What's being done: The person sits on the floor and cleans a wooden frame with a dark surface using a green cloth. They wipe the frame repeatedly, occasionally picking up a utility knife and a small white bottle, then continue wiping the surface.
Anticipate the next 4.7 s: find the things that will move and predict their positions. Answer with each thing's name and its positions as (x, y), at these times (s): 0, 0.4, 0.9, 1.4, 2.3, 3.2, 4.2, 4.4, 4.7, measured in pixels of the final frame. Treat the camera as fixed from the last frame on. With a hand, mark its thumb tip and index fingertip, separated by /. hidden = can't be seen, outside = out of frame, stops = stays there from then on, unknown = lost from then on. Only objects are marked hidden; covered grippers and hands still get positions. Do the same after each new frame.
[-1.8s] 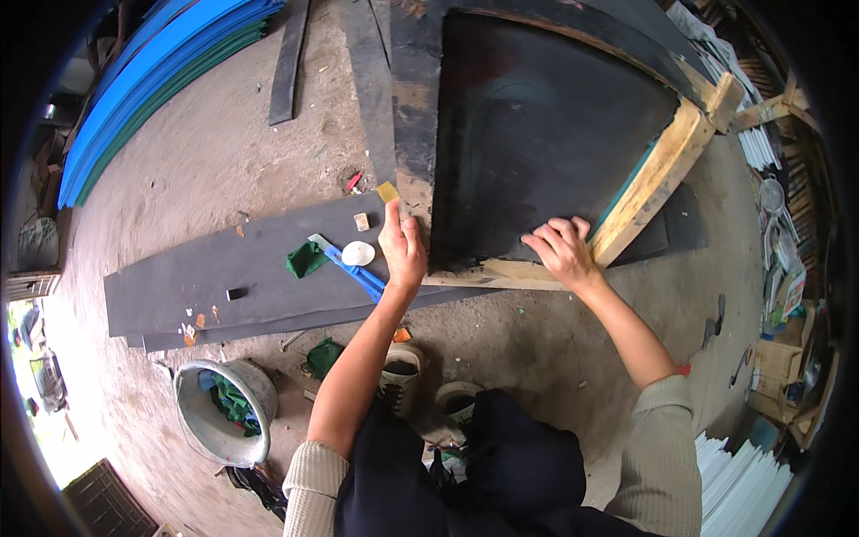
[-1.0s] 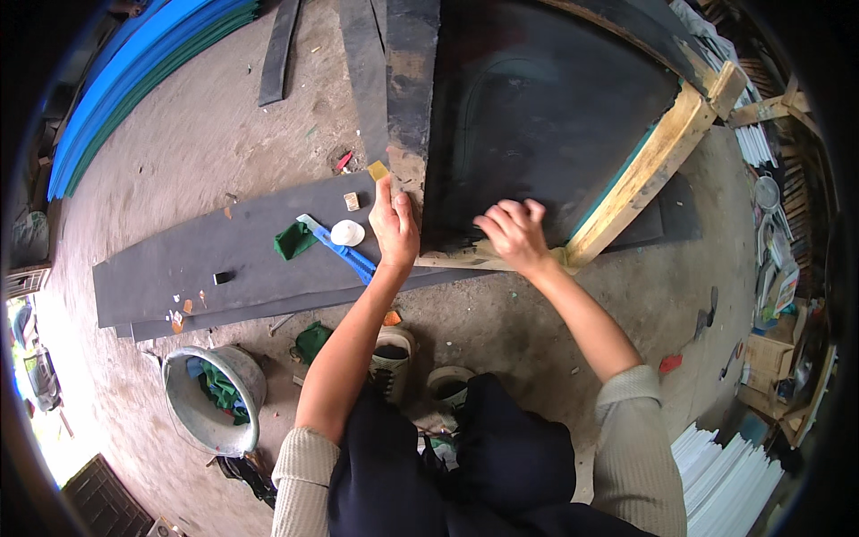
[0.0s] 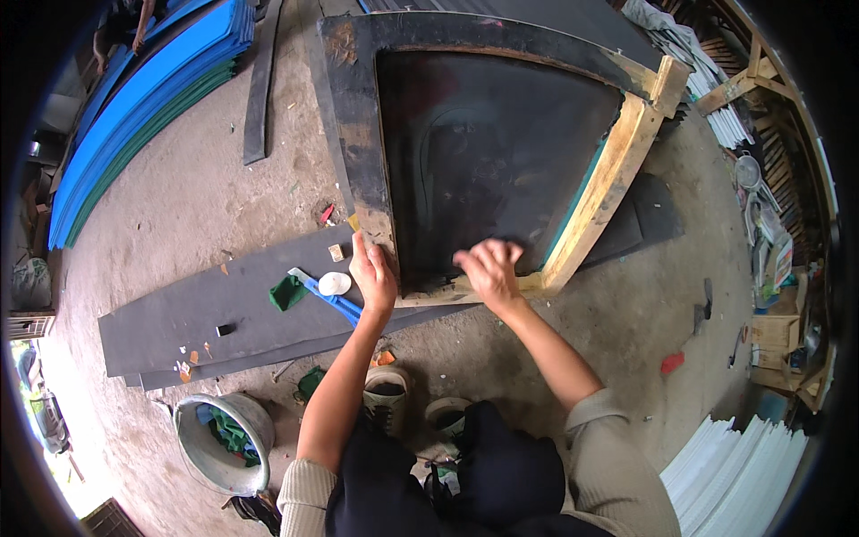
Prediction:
wooden frame with dark screen: (490, 164) (486, 161) (492, 158) (491, 157) (492, 168) (492, 168) (496, 156) stops
bright green cloth: (286, 293) (286, 293) (286, 293) (286, 293) (286, 293) (531, 179) (487, 132) (479, 124) (469, 114)
left hand: (372, 241)/(364, 227) (368, 242)/(359, 227) (373, 242)/(364, 227) (390, 246)/(367, 228) (282, 317)/(268, 308) (367, 242)/(339, 220) (372, 215)/(361, 203) (373, 216)/(362, 199) (369, 223)/(367, 213)
right hand: (468, 253)/(465, 251) (468, 242)/(463, 240) (480, 259)/(472, 256) (455, 264)/(457, 260) (328, 326)/(314, 307) (535, 180)/(540, 178) (447, 197)/(430, 151) (447, 258)/(426, 220) (446, 212)/(446, 157)

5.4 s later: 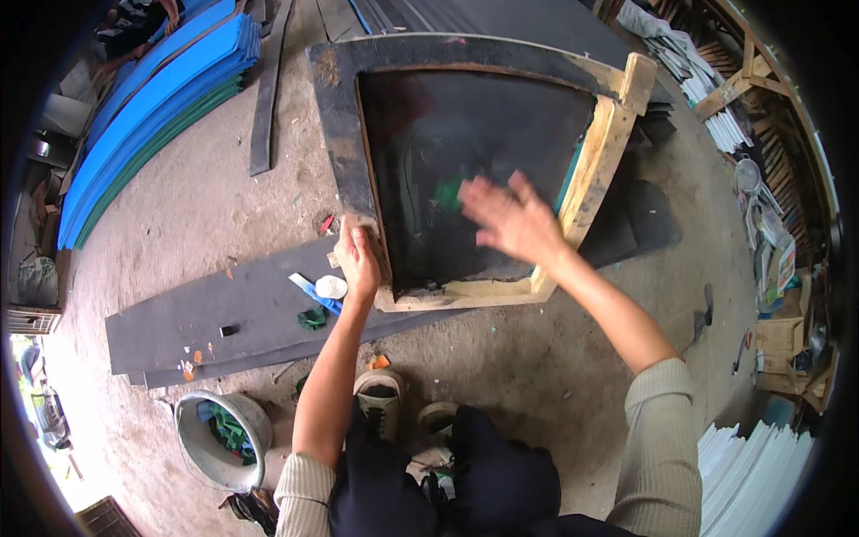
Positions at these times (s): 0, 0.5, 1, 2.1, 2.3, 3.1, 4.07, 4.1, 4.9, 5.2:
wooden frame with dark screen: (476, 175) (472, 175) (476, 169) (508, 145) (504, 150) (509, 143) (502, 152) (502, 152) (503, 149) (494, 162)
bright green cloth: (450, 195) (547, 118) (494, 120) hidden hidden hidden (474, 149) (498, 129) (454, 246) (462, 228)
left hand: (358, 223)/(350, 211) (352, 224)/(355, 219) (367, 221)/(353, 210) (407, 175)/(386, 167) (396, 188)/(387, 199) (390, 177)/(383, 187) (377, 182)/(376, 188) (377, 182)/(376, 187) (384, 182)/(371, 182) (319, 225)/(316, 213)
right hand: (479, 240)/(463, 199) (469, 179)/(522, 134) (447, 188)/(485, 137) (441, 255)/(420, 224) (452, 199)/(441, 157) (441, 234)/(420, 207) (465, 213)/(465, 176) (472, 199)/(477, 159) (469, 256)/(459, 246) (457, 224)/(461, 214)

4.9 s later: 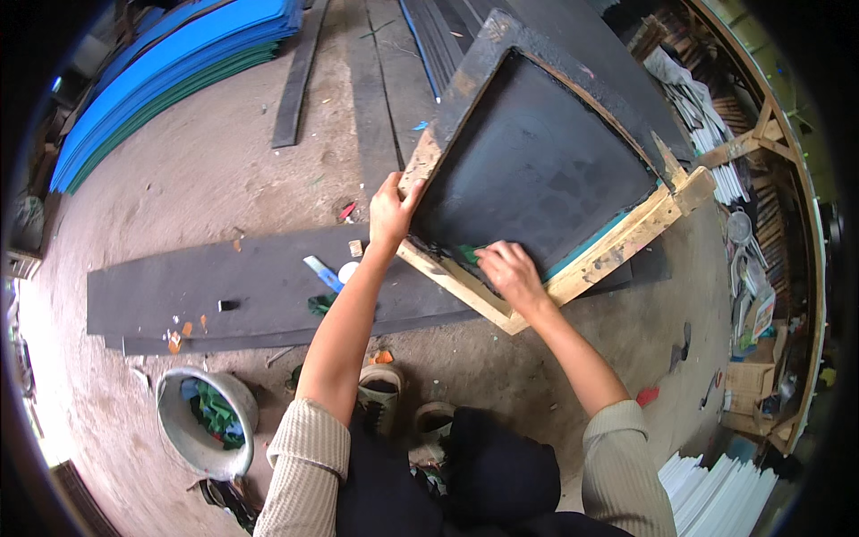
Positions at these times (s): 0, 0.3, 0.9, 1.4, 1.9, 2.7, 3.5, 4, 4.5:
bright green cloth: (471, 254) (489, 238) (284, 282) stops
dark green stained cloth: (321, 305) (321, 305) (321, 305) (396, 311) (409, 290) (424, 282) (530, 158) (487, 249) (541, 171)
small white bottle: (348, 273) (348, 273) (348, 273) (348, 273) (374, 286) (381, 279) (369, 277) stops
left hand: (417, 181)/(400, 179) (355, 212)/(350, 199) (273, 330)/(279, 325) (336, 295)/(323, 274) (371, 299)/(371, 271) (383, 295)/(378, 268) (395, 186)/(392, 176) (414, 176)/(412, 186) (403, 178)/(406, 187)
right hand: (484, 265)/(476, 254) (486, 234)/(490, 225) (334, 305)/(326, 292) (402, 299)/(405, 289) (416, 280)/(414, 276) (447, 271)/(442, 266) (484, 205)/(506, 160) (470, 270)/(484, 227) (506, 210)/(544, 175)

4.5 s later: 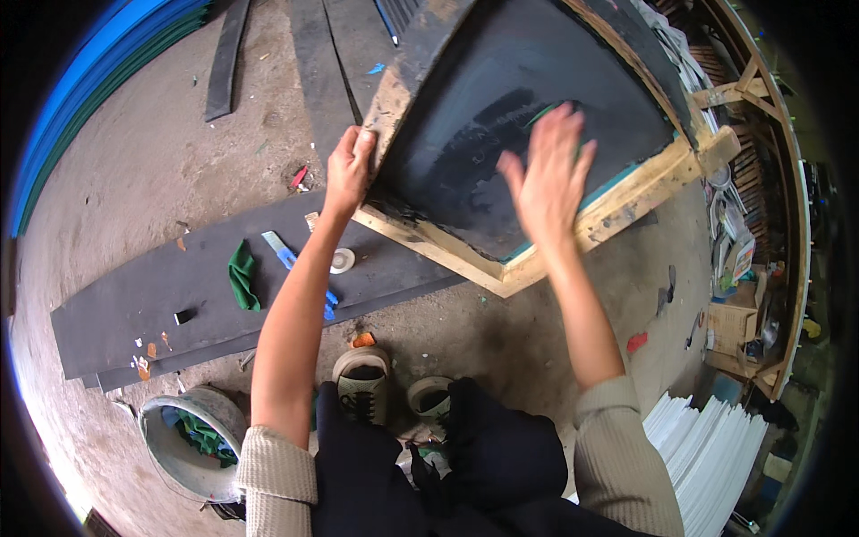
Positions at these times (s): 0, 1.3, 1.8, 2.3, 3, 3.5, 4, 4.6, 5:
wooden frame with dark screen: (523, 128) (531, 119) (527, 114) (533, 113) (529, 112) (531, 113) (535, 115) (526, 115) (527, 118)
dark green stained cloth: (546, 117) (541, 53) hidden hidden hidden (439, 193) (457, 180) (480, 164) (467, 165)
left hand: (372, 130)/(375, 140) (381, 121)/(376, 138) (381, 122)/(378, 137) (383, 120)/(378, 137) (385, 121)/(379, 136) (386, 120)/(379, 137) (385, 120)/(379, 135) (375, 121)/(371, 123) (374, 124)/(373, 124)
right hand: (502, 162)/(549, 122) (476, 112)/(518, 59) (449, 190)/(454, 136) (457, 222)/(431, 191) (448, 213)/(421, 185) (456, 213)/(425, 188) (439, 209)/(410, 183) (486, 188)/(488, 142) (472, 190)/(475, 141)

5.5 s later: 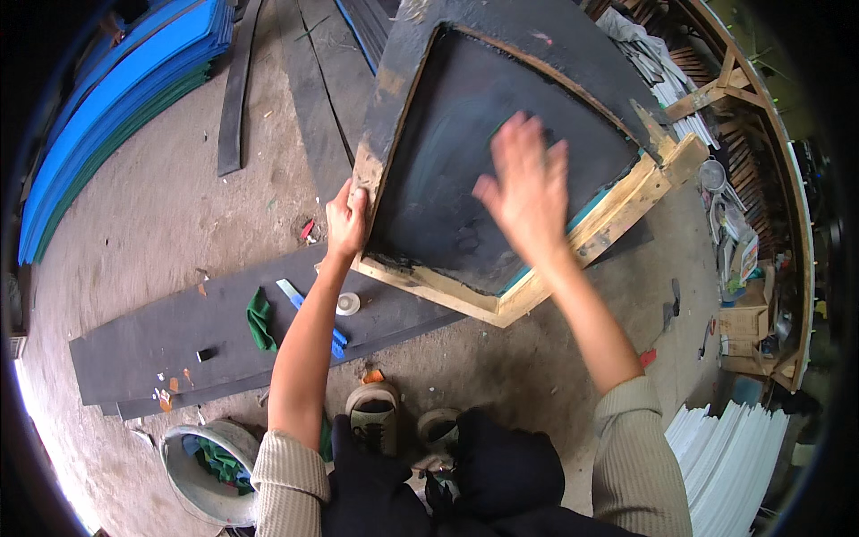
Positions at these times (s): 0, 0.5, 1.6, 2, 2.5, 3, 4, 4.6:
bright green cloth: (259, 320) (259, 320) (259, 320) (259, 320) (259, 320) (259, 336) (564, 131) (505, 159)
dark green stained cloth: (491, 171) (534, 124) (485, 174) (442, 222) (426, 289) (402, 321) stops
left hand: (367, 186)/(363, 179) (372, 185)/(368, 180) (370, 189)/(368, 184) (376, 193)/(364, 182) (363, 205)/(344, 178) (201, 341)/(207, 331) (411, 147)/(369, 133) (393, 163)/(366, 147)
right hand: (489, 181)/(515, 132) (482, 172)/(516, 121) (467, 216)/(500, 169) (473, 235)/(462, 209) (430, 287)/(427, 269) (272, 323)/(256, 306) (561, 138)/(580, 117) (456, 190)/(493, 142)

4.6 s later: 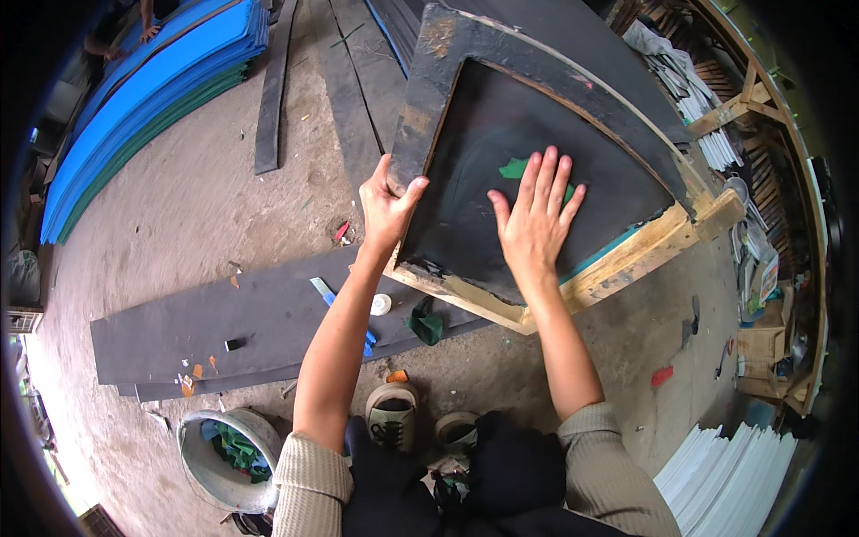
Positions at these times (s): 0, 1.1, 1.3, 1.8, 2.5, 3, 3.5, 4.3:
wooden frame with dark screen: (530, 175) (534, 169) (525, 173) (528, 177) (530, 179) (530, 174) (523, 173) (512, 185)
bright green cloth: (530, 175) (469, 263) (521, 169) (536, 164) (480, 241) (465, 262) (463, 284) (457, 321)
left hand: (427, 175)/(401, 159) (410, 149)/(414, 150) (400, 151)/(408, 153) (407, 150)/(410, 149) (405, 151)/(405, 151) (405, 153)/(407, 153) (420, 161)/(403, 155) (420, 166)/(395, 155)
right hand: (484, 202)/(519, 158) (471, 274)/(453, 246) (490, 203)/(507, 158) (501, 185)/(536, 146) (481, 254)/(483, 211) (474, 267)/(458, 233) (470, 287)/(452, 270) (559, 276)/(601, 271)

